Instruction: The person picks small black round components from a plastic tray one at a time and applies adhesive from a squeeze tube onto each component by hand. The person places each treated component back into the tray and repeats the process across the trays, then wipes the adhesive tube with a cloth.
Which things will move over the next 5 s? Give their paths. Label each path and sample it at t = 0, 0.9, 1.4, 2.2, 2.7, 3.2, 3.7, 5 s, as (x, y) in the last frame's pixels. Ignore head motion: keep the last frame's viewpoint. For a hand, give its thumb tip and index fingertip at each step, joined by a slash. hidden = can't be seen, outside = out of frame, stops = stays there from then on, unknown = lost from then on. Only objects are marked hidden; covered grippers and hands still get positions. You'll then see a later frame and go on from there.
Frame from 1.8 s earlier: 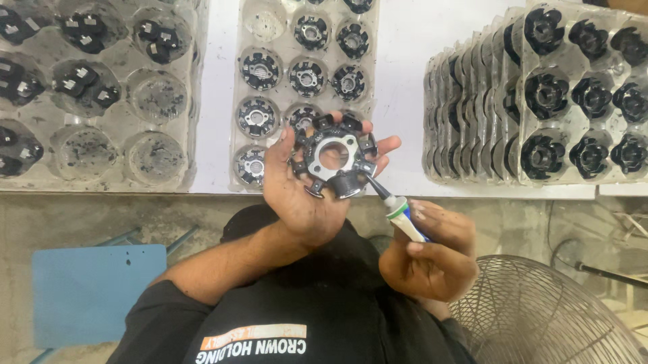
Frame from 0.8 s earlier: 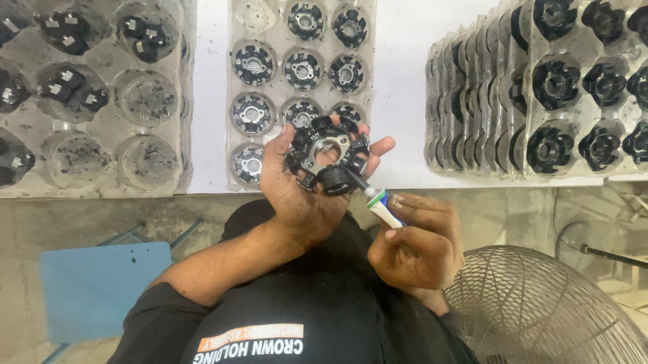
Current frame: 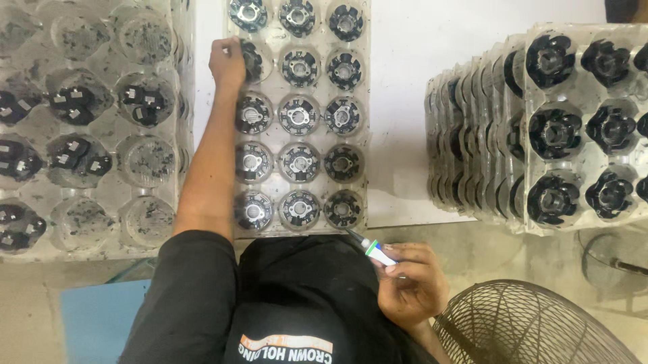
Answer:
white adhesive tube with black nozzle: (378, 252) (400, 234) (390, 232) (380, 294) (379, 300) (384, 302) (384, 299) (372, 283)
black round stator with metal hub: (299, 114) (315, 131) (282, 166) (305, 304) (323, 298) (329, 298) (326, 266) (317, 246)
left hand: (236, 21)/(233, 26) (323, 142)/(312, 129) (243, 174)/(285, 122) (320, 295)/(340, 249) (322, 289)/(348, 246) (320, 283)/(346, 243) (292, 221)/(335, 199) (283, 207)/(325, 197)
right hand: (379, 254)/(394, 266) (395, 239)/(419, 241) (386, 247)/(414, 235) (380, 288)/(410, 314) (376, 308)/(395, 322) (385, 309)/(402, 327) (395, 308)/(401, 322) (372, 292)/(386, 305)

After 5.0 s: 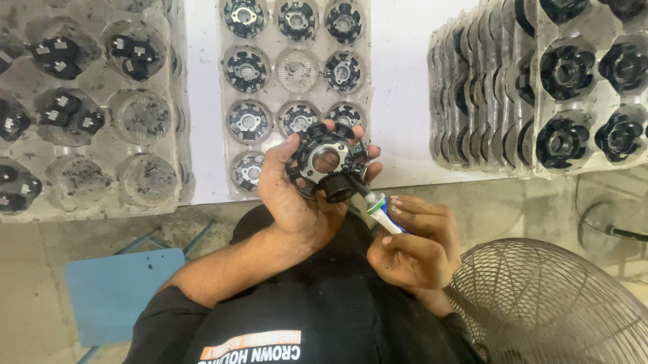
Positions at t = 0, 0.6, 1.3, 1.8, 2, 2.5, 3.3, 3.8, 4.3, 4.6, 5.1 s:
white adhesive tube with black nozzle: (382, 212) (390, 198) (413, 180) (409, 164) (419, 162) (396, 173) (373, 207) (375, 208) (378, 206) (378, 198) (378, 191)
black round stator with metal hub: (327, 161) (268, 95) (299, 71) stops
black round stator with metal hub: (296, 20) (296, 20) (296, 20) (312, 27) (319, 61) (296, 83) (329, 151) (329, 151) (326, 147) (321, 144) (324, 148)
left hand: (288, 135)/(332, 124) (249, 79)/(258, 75) (305, 44)/(303, 43) (324, 32)/(308, 29) (320, 79)/(315, 59) (253, 83)/(297, 39) (285, 159)/(337, 135) (291, 148)/(338, 132) (283, 133)/(328, 122) (275, 124)/(315, 103) (286, 125)/(325, 116)
right hand: (381, 223)/(396, 230) (390, 206)/(409, 211) (409, 185)/(430, 192) (405, 170)/(421, 176) (414, 168)/(435, 174) (386, 183)/(415, 183) (371, 218)/(390, 225) (365, 221)/(387, 225) (379, 215)/(394, 221) (389, 204)/(398, 212) (386, 199)/(393, 206)

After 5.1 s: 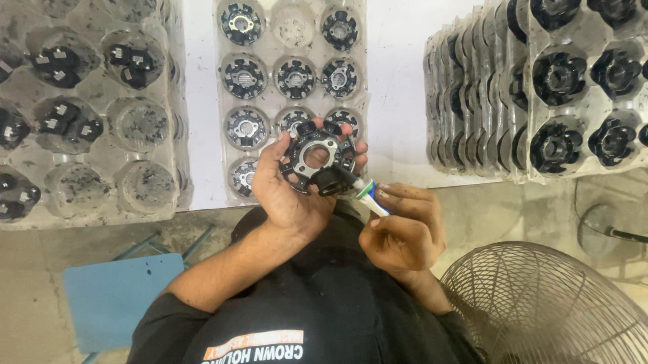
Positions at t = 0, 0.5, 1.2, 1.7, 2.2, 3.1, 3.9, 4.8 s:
white adhesive tube with black nozzle: (372, 198) (373, 196) (416, 179) (425, 166) (425, 162) (400, 181) (384, 233) (388, 237)
black round stator with metal hub: (318, 157) (318, 153) (269, 35) (296, 27) stops
black round stator with metal hub: (340, 77) (340, 77) (340, 77) (340, 77) (347, 81) (336, 132) (336, 190) (337, 184)
left hand: (281, 134)/(319, 124) (284, 132)/(321, 122) (246, 2)/(268, 11) (299, 23)/(300, 10) (360, 94)/(345, 84) (310, 151)/(334, 93) (348, 209)/(353, 169) (337, 192)/(348, 162)
right hand: (380, 206)/(386, 213) (383, 206)/(388, 211) (410, 184)/(430, 193) (418, 169)/(439, 176) (417, 166)/(438, 174) (394, 190)/(423, 193) (385, 237)/(400, 250) (392, 240)/(404, 253)

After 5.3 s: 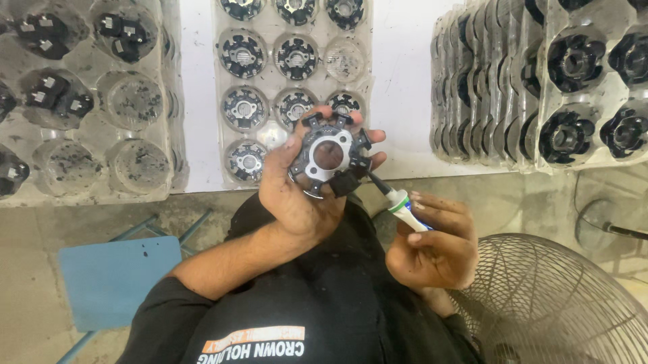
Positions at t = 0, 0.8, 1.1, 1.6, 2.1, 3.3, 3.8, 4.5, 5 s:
white adhesive tube with black nozzle: (405, 211) (385, 190) (378, 185) (390, 180) (433, 171) (513, 131) (485, 153) (460, 180) (460, 182)
black round stator with metal hub: (329, 155) (328, 144) (328, 140) (319, 109) (335, 65) hidden (344, 57) stops
black round stator with metal hub: (345, 9) (345, 9) (345, 9) (345, 9) (345, 9) (391, 50) (425, 107) (445, 136) (434, 138)
left hand: (289, 137)/(329, 111) (297, 123)/(333, 112) (296, 117)/(334, 109) (289, 89)/(320, 88) (324, 35)/(325, 39) (399, 60)/(383, 41) (407, 101)/(411, 71) (436, 148)/(436, 118) (420, 136)/(426, 114)
right hand: (402, 217)/(420, 228) (391, 202)/(402, 206) (388, 191)/(396, 200) (380, 177)/(403, 195) (426, 172)/(445, 183) (499, 137)/(532, 142) (472, 155)/(510, 164) (464, 175)/(485, 193) (462, 179)/(483, 197)

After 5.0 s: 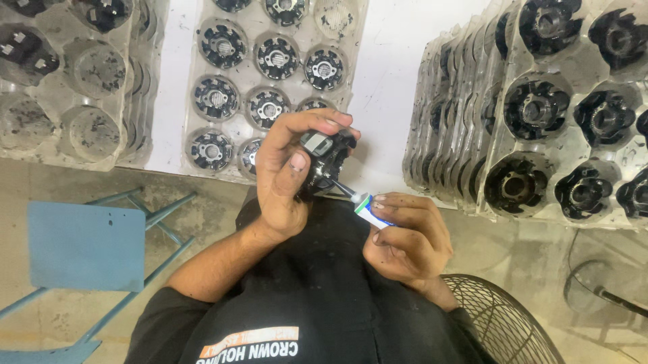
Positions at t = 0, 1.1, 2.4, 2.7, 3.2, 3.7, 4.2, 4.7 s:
white adhesive tube with black nozzle: (371, 211) (374, 194) (399, 193) (393, 184) (343, 150) (136, 117) (73, 136) (25, 165)
black round stator with metal hub: (322, 160) (316, 152) (331, 12) (339, 15) (335, 7) stops
left hand: (300, 154)/(328, 133) (284, 131)/(317, 118) outside (339, 8)/outside (255, 116)/(260, 104) (133, 110)/(137, 95) (77, 117)/(69, 100) outside
right hand: (377, 209)/(386, 232) (383, 197)/(389, 212) (394, 194)/(413, 206) (394, 186)/(407, 195) (336, 155)/(356, 152) (139, 123)/(144, 117) (78, 141)/(79, 140) (31, 172)/(31, 172)

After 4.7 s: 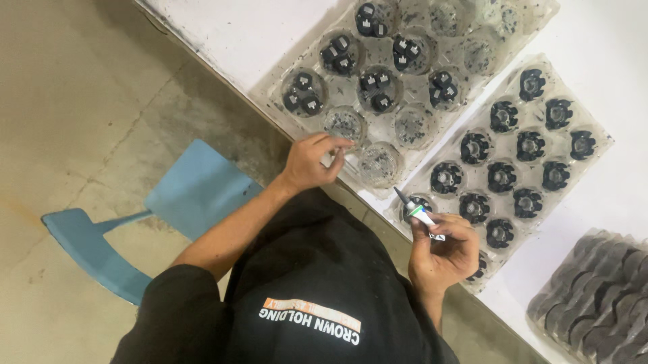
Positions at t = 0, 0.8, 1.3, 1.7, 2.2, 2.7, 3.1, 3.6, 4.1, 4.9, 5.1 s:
white adhesive tube with black nozzle: (422, 216) (303, 31) (275, 7) (268, 4) (280, 12) (275, 4) (275, 2) (278, 4) (272, 1) (264, 9) (266, 11)
right hand: (414, 218)/(437, 230) (295, 38)/(313, 32) (271, 14)/(284, 4) (265, 11)/(277, 3) (276, 19)/(288, 13) (272, 10)/(283, 5) (271, 8)/(284, 4) (274, 11)/(287, 6) (268, 8)/(279, 3) (260, 13)/(276, 10) (258, 11)/(276, 10)

